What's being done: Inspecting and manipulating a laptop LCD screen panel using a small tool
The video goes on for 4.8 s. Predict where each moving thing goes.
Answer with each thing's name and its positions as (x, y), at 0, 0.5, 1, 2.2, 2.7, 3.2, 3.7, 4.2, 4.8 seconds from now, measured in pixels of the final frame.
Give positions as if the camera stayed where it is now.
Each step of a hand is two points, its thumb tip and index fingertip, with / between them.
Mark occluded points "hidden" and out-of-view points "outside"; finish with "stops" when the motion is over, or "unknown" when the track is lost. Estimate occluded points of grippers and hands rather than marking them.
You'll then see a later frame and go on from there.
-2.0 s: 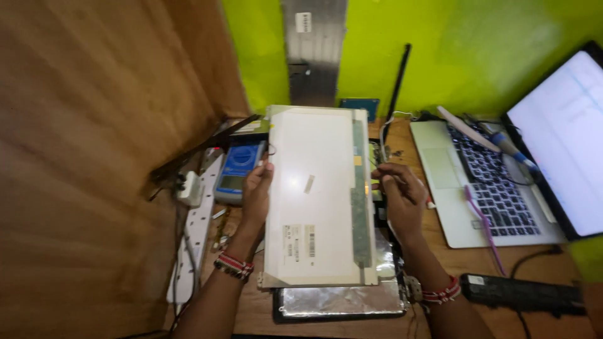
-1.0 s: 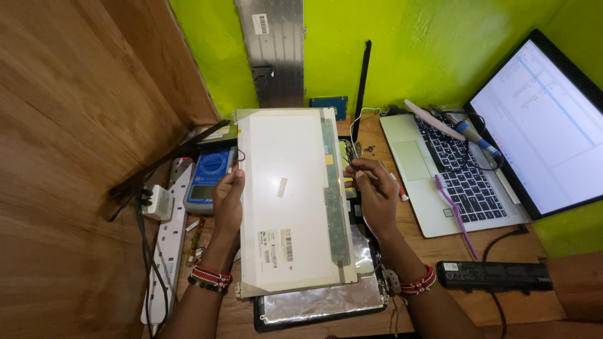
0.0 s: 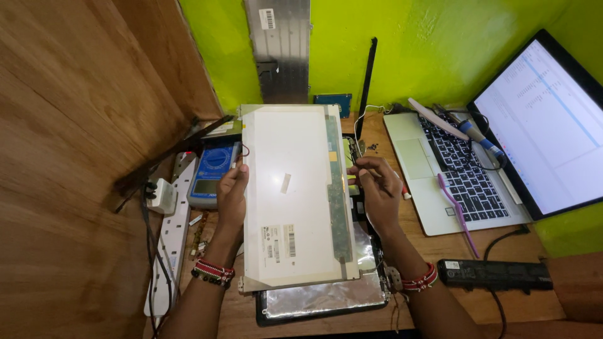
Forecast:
black tweezers: (374, 179) (377, 181) (377, 182) (363, 180) (349, 193) (356, 193) (357, 187) (404, 194) (331, 269)
right hand: (363, 170)/(357, 162) (365, 167)/(360, 164) (363, 167)/(359, 164) (342, 174)/(343, 173) (336, 181)/(320, 175) (342, 181)/(331, 175) (345, 177)/(334, 170) (391, 181)/(389, 185) (325, 289)/(322, 291)

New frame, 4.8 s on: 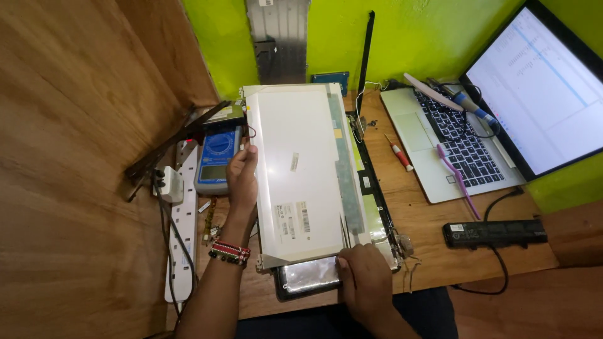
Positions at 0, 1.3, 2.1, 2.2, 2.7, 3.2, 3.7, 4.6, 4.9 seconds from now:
black tweezers: (347, 241) (366, 244) (353, 223) (349, 220) (348, 209) (354, 205) stops
left hand: (253, 147)/(264, 152) (253, 149)/(262, 153) (252, 149)/(262, 145) (252, 149)/(262, 153) (253, 150)/(264, 152) (251, 150)/(261, 146) (251, 150)/(253, 167) (251, 150)/(256, 140) (251, 150)/(260, 144)
right hand: (343, 260)/(339, 263) (355, 246)/(353, 241) (348, 230)/(341, 220) (344, 227)/(335, 216) (349, 219)/(339, 201) (355, 215)/(346, 199) stops

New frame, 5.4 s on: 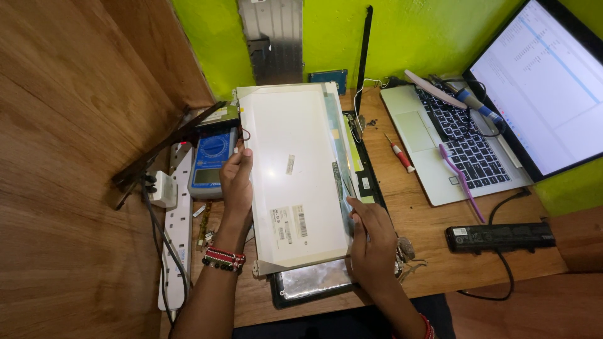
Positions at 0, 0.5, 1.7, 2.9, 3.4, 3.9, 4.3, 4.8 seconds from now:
black tweezers: (357, 207) (348, 197) (387, 266) (374, 279) (375, 274) (378, 272) stops
left hand: (249, 151)/(251, 169) (250, 150)/(258, 145) (252, 148)/(259, 142) (251, 148)/(256, 136) (251, 149)/(257, 138) (252, 149)/(262, 150) (251, 148)/(258, 139) (251, 149)/(253, 136)
right hand: (359, 216)/(348, 199) (355, 219)/(346, 202) (383, 269)/(378, 260) (375, 282)/(366, 273) (376, 282)/(367, 269) (382, 281)/(373, 269) (385, 279)/(376, 267) (386, 279)/(377, 265)

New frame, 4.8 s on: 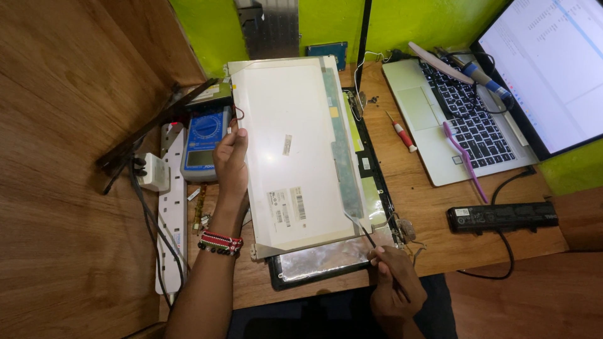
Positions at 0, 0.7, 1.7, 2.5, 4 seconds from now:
black tweezers: (381, 256) (411, 220) (374, 113) (366, 121) (363, 125)
left hand: (243, 130)/(246, 116) (243, 131)/(251, 122) (246, 126)/(254, 126) (244, 124)/(253, 123) (234, 128)/(244, 127)
right hand: (385, 264)/(376, 250) (406, 206)/(394, 204) (363, 109)/(353, 106) (351, 127)/(349, 111) (346, 125)/(344, 111)

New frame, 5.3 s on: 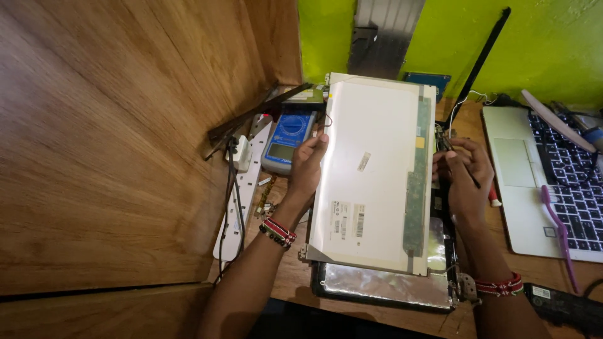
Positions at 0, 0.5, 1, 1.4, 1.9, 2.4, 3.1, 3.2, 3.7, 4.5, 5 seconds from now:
white-backed laptop LCD panel: (373, 173) (374, 172) (381, 146) (387, 123) (375, 115) (343, 103) (338, 101) (336, 101) stops
black tweezers: (462, 167) (457, 166) (493, 162) (508, 157) (517, 166) (492, 148) (432, 168) (425, 172) (414, 182) (398, 192) (398, 186)
left hand: (326, 134)/(335, 136) (329, 135)/(337, 135) (313, 136)/(314, 125) (340, 157)/(329, 127) (338, 177)/(339, 155) (323, 172)/(322, 152) (326, 165)/(325, 141) (322, 168)/(322, 146) (318, 169)/(319, 150) (318, 167)/(317, 146) (320, 166)/(318, 143)
right hand: (451, 153)/(450, 142) (445, 156)/(451, 146) (484, 144)/(465, 135) (525, 147)/(498, 136) (498, 148)/(506, 133) (512, 158)/(496, 134) (424, 171)/(426, 166) (419, 173)/(429, 162) (410, 176)/(407, 172) (400, 184)/(392, 197) (399, 179)/(387, 192)

